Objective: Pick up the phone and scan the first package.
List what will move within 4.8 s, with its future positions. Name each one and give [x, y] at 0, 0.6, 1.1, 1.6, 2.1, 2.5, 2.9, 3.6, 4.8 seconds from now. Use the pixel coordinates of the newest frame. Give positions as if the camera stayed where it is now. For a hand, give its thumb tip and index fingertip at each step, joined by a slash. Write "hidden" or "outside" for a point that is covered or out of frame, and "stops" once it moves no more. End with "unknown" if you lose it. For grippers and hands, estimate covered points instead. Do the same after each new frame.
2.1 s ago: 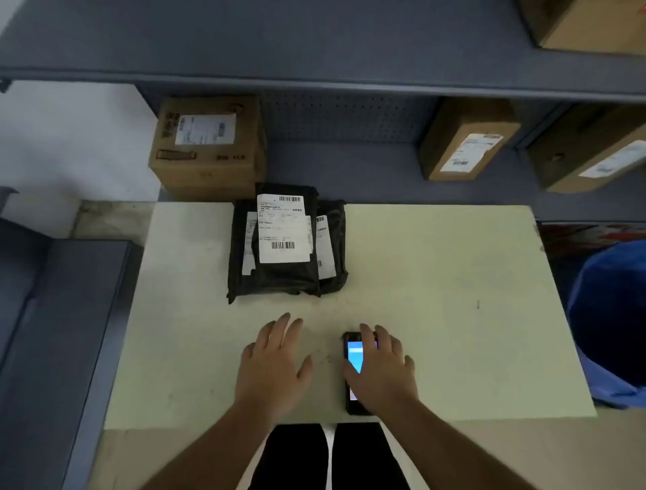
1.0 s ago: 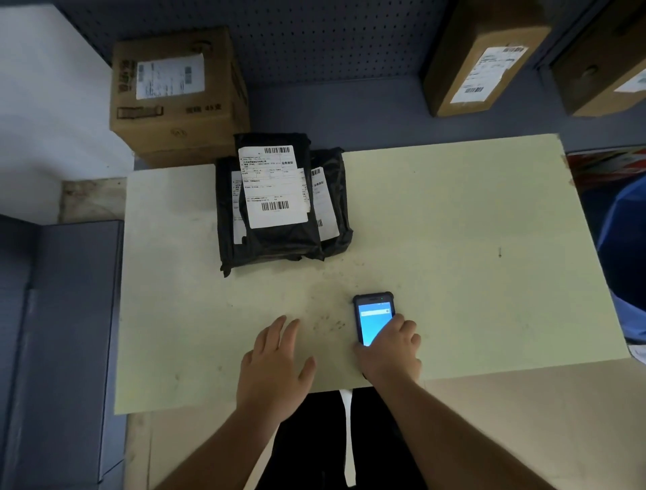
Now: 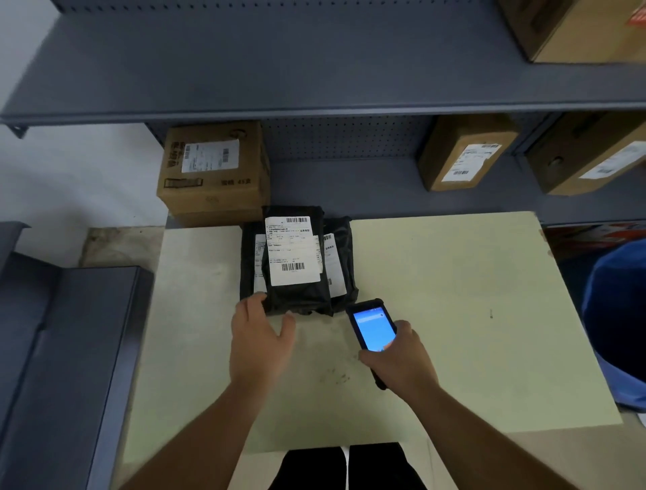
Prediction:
black handheld phone with blue screen: [380, 340] [374, 319] [380, 312] [394, 310] [403, 316] [400, 324] [396, 333] [427, 320] [519, 302]
black mailer bag with white label: [296, 259] [294, 254] [297, 253] [306, 252] [318, 247] [324, 249] [323, 253] [350, 255] [454, 254]
left hand: [288, 315]/[265, 294] [304, 279]/[265, 283] [314, 282]/[273, 281] [312, 289]/[305, 284] [327, 302]/[303, 284] [327, 304]/[302, 284] [331, 308]/[305, 288] [360, 306]/[339, 291] [455, 285]/[448, 294]
right hand: [364, 355]/[388, 334] [358, 337]/[381, 307] [368, 328]/[389, 301] [381, 328]/[400, 305] [390, 334]/[406, 312] [385, 339]/[401, 323] [380, 348]/[398, 331] [408, 335]/[424, 317] [501, 310]/[514, 300]

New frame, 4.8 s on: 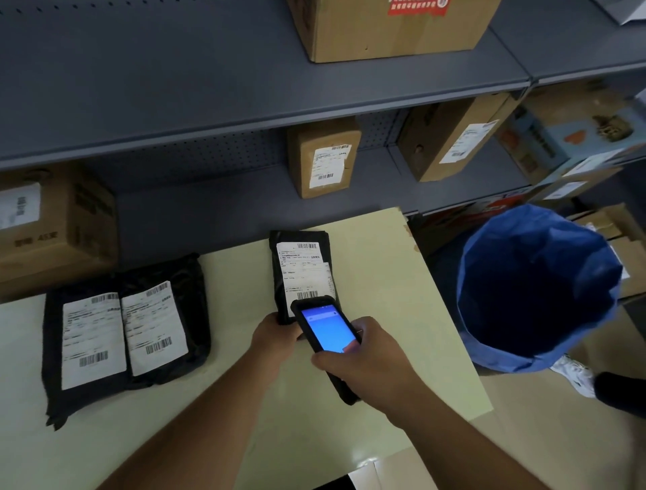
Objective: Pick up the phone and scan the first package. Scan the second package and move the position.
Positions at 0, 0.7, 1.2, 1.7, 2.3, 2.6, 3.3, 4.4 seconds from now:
black handheld phone with blue screen: [333, 345] [354, 332] [286, 338] [174, 376] [111, 392] [114, 394] [135, 387] [137, 416]
black mailer bag with white label: [305, 280] [333, 263] stops
wide black mailer bag with white label: [89, 347] [89, 347] [89, 347] [89, 347] [89, 347] [99, 341] [105, 335] [63, 351]
left hand: [303, 318]/[303, 327] [326, 298]/[326, 297] [287, 333]/[277, 331] [155, 350]/[151, 331] [37, 379]/[39, 362] [73, 372]/[57, 377] [121, 361]/[74, 373] [58, 402]/[46, 389]
right hand: [319, 357]/[340, 336] [342, 343]/[361, 325] [269, 354]/[293, 328] [147, 402]/[183, 362] [87, 420]/[124, 378] [84, 422]/[128, 377] [112, 411]/[146, 376] [109, 452]/[153, 407]

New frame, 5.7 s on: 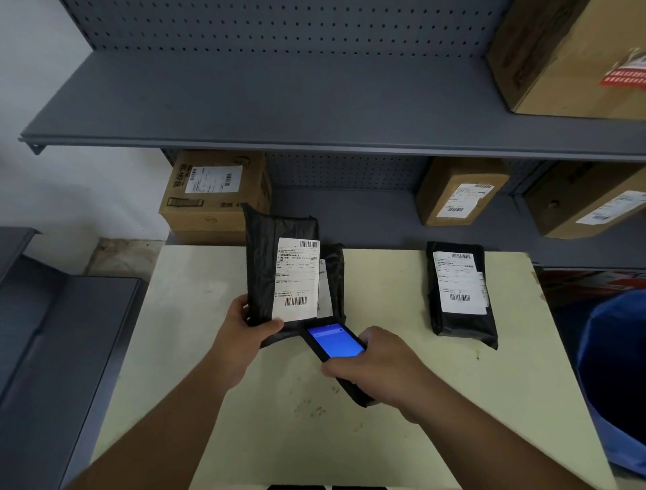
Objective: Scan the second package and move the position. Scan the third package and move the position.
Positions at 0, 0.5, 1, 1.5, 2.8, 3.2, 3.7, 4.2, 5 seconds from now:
black handheld phone with blue screen: [344, 356] [356, 347] [426, 338] [492, 344] [479, 347] [427, 341] [379, 338] [375, 335] [388, 338]
wide black mailer bag with white label: [285, 275] [294, 273] [352, 268] [399, 273] [413, 285] stops
black mailer bag with white label: [330, 285] [330, 285] [330, 285] [330, 285] [330, 285] [330, 285] [330, 285] [313, 287] [320, 283]
left hand: [280, 325]/[259, 298] [291, 321]/[272, 296] [350, 309]/[329, 289] [406, 306]/[378, 294] [391, 313]/[378, 278] [336, 313]/[321, 282] [299, 324]/[272, 298] [318, 312]/[287, 312] [336, 314]/[295, 312]
right hand: [325, 368]/[349, 357] [340, 359]/[362, 349] [410, 348]/[428, 341] [475, 348]/[487, 346] [465, 349]/[480, 355] [412, 349]/[427, 347] [364, 348]/[382, 340] [361, 344]/[378, 330] [375, 346]/[393, 339]

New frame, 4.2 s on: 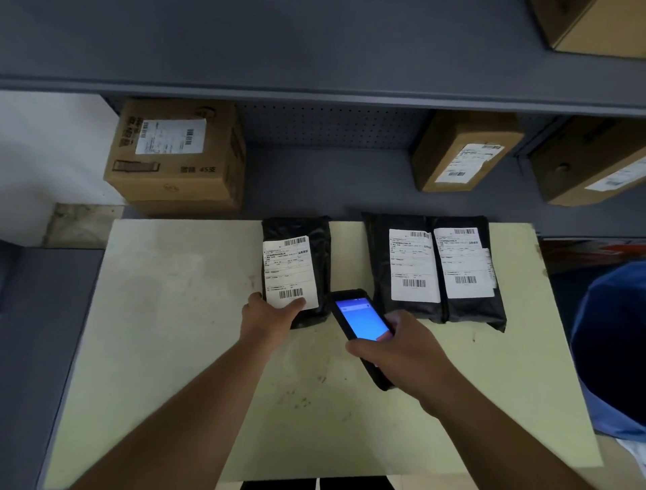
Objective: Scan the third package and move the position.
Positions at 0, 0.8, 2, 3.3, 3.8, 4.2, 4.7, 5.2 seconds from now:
black handheld phone with blue screen: [367, 333] [382, 334] [358, 353] [324, 363] [388, 361] [463, 374] [531, 386] [573, 401]
black mailer bag with white label: [296, 271] [305, 264] [293, 273] [273, 271] [312, 261] [384, 252] [450, 261] [474, 263]
left hand: [302, 299]/[267, 297] [322, 300]/[275, 297] [287, 318]/[275, 300] [268, 320]/[256, 300] [306, 305]/[298, 289] [377, 295]/[369, 281] [445, 301]/[437, 285] [465, 296]/[465, 283]
right hand: [351, 346]/[371, 325] [368, 346]/[388, 334] [339, 369]/[365, 354] [303, 379]/[333, 363] [371, 374]/[394, 365] [445, 384]/[467, 380] [515, 391]/[530, 390] [558, 404]/[570, 404]

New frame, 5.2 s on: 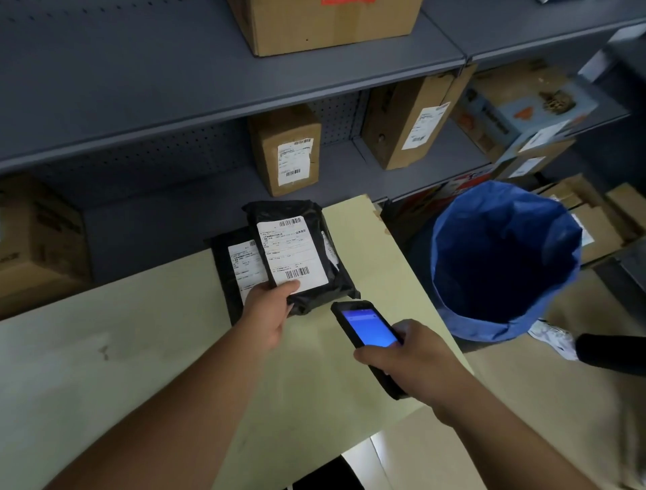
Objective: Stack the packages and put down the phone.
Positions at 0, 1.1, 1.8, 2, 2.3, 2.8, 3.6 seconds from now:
black handheld phone with blue screen: [376, 343] [286, 361] [221, 411] [222, 424] [228, 432] [236, 440] [239, 445]
left hand: [297, 285]/[291, 273] [209, 331]/[200, 328] [126, 433]/[113, 404] [124, 449]/[109, 423] [136, 457]/[121, 430] [139, 485]/[128, 455] outside/[127, 472]
right hand: [359, 353]/[380, 346] [269, 376]/[295, 362] [203, 434]/[234, 408] [202, 446]/[237, 416] [210, 451]/[244, 423] [215, 458]/[253, 422] [216, 460]/[257, 420]

